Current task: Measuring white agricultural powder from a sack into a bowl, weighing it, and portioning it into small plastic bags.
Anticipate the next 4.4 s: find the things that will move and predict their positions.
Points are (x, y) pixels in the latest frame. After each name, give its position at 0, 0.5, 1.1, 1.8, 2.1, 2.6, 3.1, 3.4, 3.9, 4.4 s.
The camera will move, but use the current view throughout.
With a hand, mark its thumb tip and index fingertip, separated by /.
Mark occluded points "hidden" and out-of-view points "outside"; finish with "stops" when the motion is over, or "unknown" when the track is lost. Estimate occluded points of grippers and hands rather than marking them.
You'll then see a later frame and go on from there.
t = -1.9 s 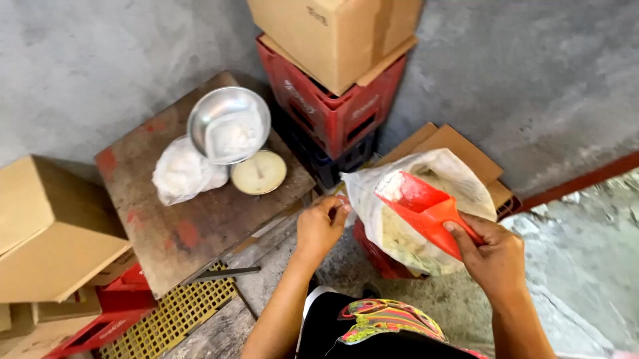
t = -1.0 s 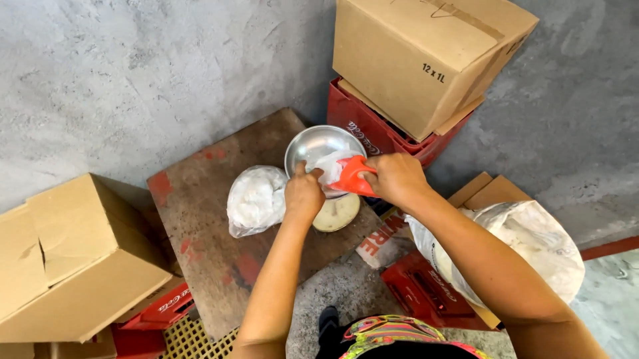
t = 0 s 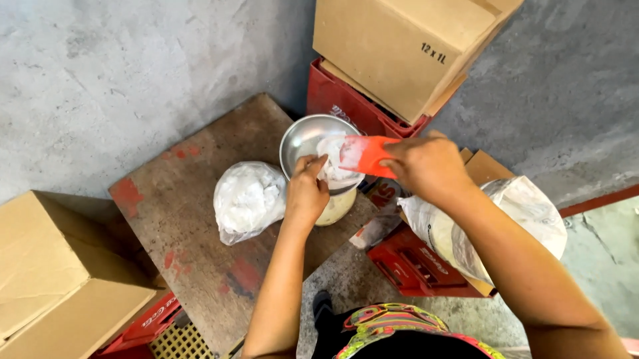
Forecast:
red plastic scoop: (369, 157) (524, 221) (500, 275) (554, 267) (537, 281) (516, 269) (523, 260) (544, 247) (536, 234) (550, 270)
large white sack of powder: (489, 229) (489, 229) (510, 246) (511, 246) (514, 248) (512, 246) (509, 247) (504, 248) stops
left hand: (321, 181)/(326, 156) (419, 200)/(418, 183) (482, 278)/(467, 285) (487, 277)/(480, 294) stops
right hand: (386, 168)/(387, 152) (556, 227)/(552, 224) (523, 275)/(517, 280) (576, 265)/(567, 257) (554, 274)/(549, 268) (531, 268)/(529, 269) (534, 266)/(534, 260) (562, 253)/(562, 260) (553, 254)/(546, 242) (567, 268)/(561, 259)

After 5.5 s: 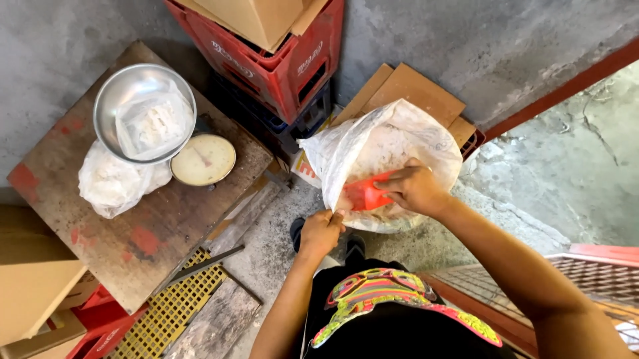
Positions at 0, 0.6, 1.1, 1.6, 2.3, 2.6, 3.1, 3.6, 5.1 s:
red plastic scoop: (369, 192) (378, 187) (408, 156) (195, 114) (124, 98) (235, 106) (416, 173) (387, 182) (388, 183)
large white sack of powder: (385, 166) (385, 168) (377, 175) (376, 161) (376, 161) (376, 161) (369, 166) (380, 161) (378, 166)
left hand: (342, 212)/(340, 230) (344, 212)/(338, 232) (293, 179)/(289, 189) (120, 149)/(112, 133) (123, 131)/(109, 109) (139, 127)/(130, 109) (315, 184)/(309, 173) (338, 194)/(326, 201) (335, 195)/(326, 205)
right hand: (389, 197)/(375, 187) (402, 193)/(399, 180) (444, 164)/(449, 148) (219, 104)/(220, 88) (154, 106)/(141, 89) (261, 114)/(266, 99) (446, 188)/(451, 180) (398, 186)/(404, 183) (403, 189)/(408, 184)

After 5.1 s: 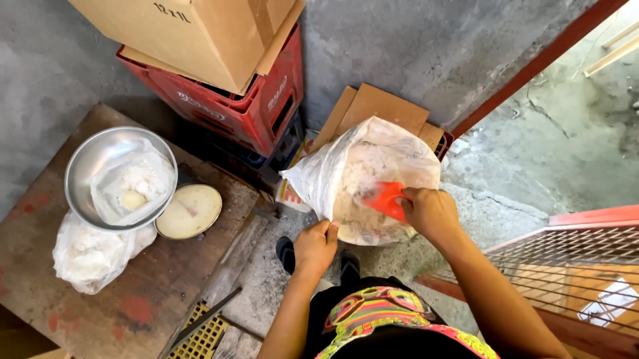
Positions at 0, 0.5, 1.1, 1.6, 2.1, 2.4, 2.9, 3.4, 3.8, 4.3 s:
red plastic scoop: (385, 199) (388, 199) (381, 187) (383, 207) (377, 194) (377, 197) (376, 198) (363, 193) (379, 194) (360, 199)
left hand: (337, 222)/(330, 232) (333, 221)/(326, 231) (336, 224)/(329, 232) (337, 222)/(330, 233) (335, 223)/(328, 233) (335, 224)/(328, 234) (336, 224)/(329, 236) (336, 224)/(329, 235) (330, 221)/(322, 228) (261, 210)/(254, 212)
right hand: (401, 203)/(404, 196) (401, 203)/(405, 200) (395, 190)/(400, 183) (393, 210)/(398, 208) (391, 197)/(396, 188) (390, 201)/(394, 192) (390, 204)/(393, 194) (378, 199)/(380, 190) (400, 203)/(405, 191) (389, 200)/(393, 185)

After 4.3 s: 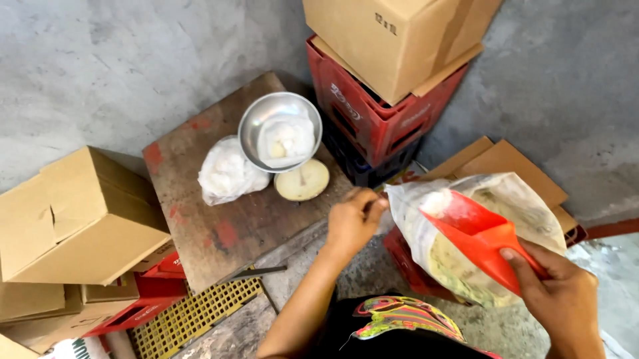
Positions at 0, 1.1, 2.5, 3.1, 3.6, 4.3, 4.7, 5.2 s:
red plastic scoop: (476, 237) (310, 135) (499, 259) (499, 262) (476, 260) (441, 248) (467, 246) (483, 230)
large white sack of powder: (474, 237) (474, 237) (473, 223) (465, 223) (473, 220) stops
left hand: (387, 202)/(379, 201) (253, 138)/(250, 119) (431, 255)/(434, 262) (416, 253)/(431, 272) (421, 257)/(433, 279) (424, 262)/(435, 285) stops
right hand: (510, 251)/(518, 240) (327, 136)/(334, 131) (530, 257)/(528, 264) (521, 256)/(522, 259) (495, 252)/(492, 251) (452, 238)/(460, 247) (485, 241)/(487, 250) (501, 240)/(509, 246)

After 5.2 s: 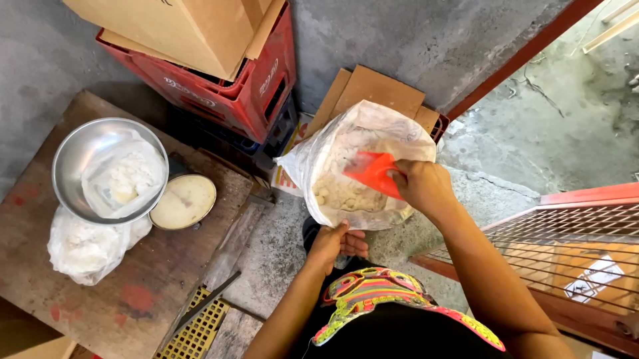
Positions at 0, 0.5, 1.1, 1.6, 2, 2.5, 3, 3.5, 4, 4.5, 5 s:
red plastic scoop: (375, 173) (378, 168) (374, 178) (370, 184) (364, 179) (372, 191) (362, 180) (386, 193) (322, 194) (120, 193) (85, 176)
left hand: (345, 221)/(360, 236) (335, 224)/(338, 244) (326, 214)/(308, 187) (327, 216)/(310, 189) (328, 216)/(310, 191) (328, 216)/(312, 192) (328, 216)/(312, 193) (323, 223)/(312, 204) (238, 233)/(223, 214) (111, 222)/(76, 206) (95, 210)/(73, 195)
right hand: (392, 176)/(401, 177) (392, 176)/(394, 170) (387, 183)/(391, 177) (385, 186)/(389, 179) (377, 185)/(381, 176) (384, 195)/(390, 192) (375, 186)/(377, 179) (411, 205)/(413, 192) (353, 200)/(358, 178) (145, 193)/(143, 174) (110, 189)/(92, 167)

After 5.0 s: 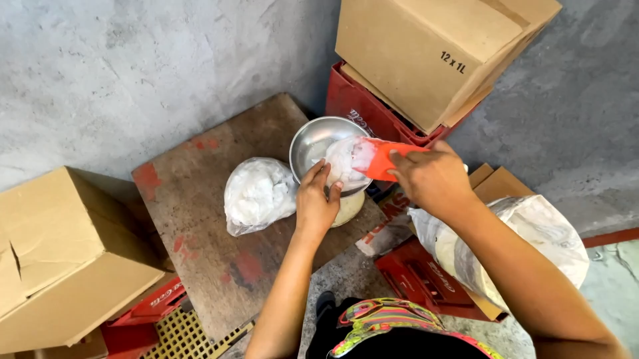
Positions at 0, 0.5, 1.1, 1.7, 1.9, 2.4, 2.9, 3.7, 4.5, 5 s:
red plastic scoop: (381, 160) (454, 185) (610, 283) (551, 265) (566, 279) (552, 272) (559, 293) (543, 277) (551, 280) (550, 290)
large white sack of powder: (504, 249) (504, 249) (504, 249) (510, 261) (509, 260) (506, 259) (508, 259) (507, 261) stops
left hand: (338, 183)/(328, 165) (394, 198)/(391, 175) (507, 261)/(503, 238) (498, 281)/(487, 259) (497, 280)/(486, 258) (494, 280)/(484, 259) stops
right hand: (393, 177)/(393, 156) (483, 204)/(488, 196) outside (568, 274)/(570, 268) (582, 289)/(583, 284) (566, 283)/(570, 279) (572, 299)/(576, 300) (560, 286)/(562, 280) (567, 291)/(569, 289) (564, 300)/(571, 303)

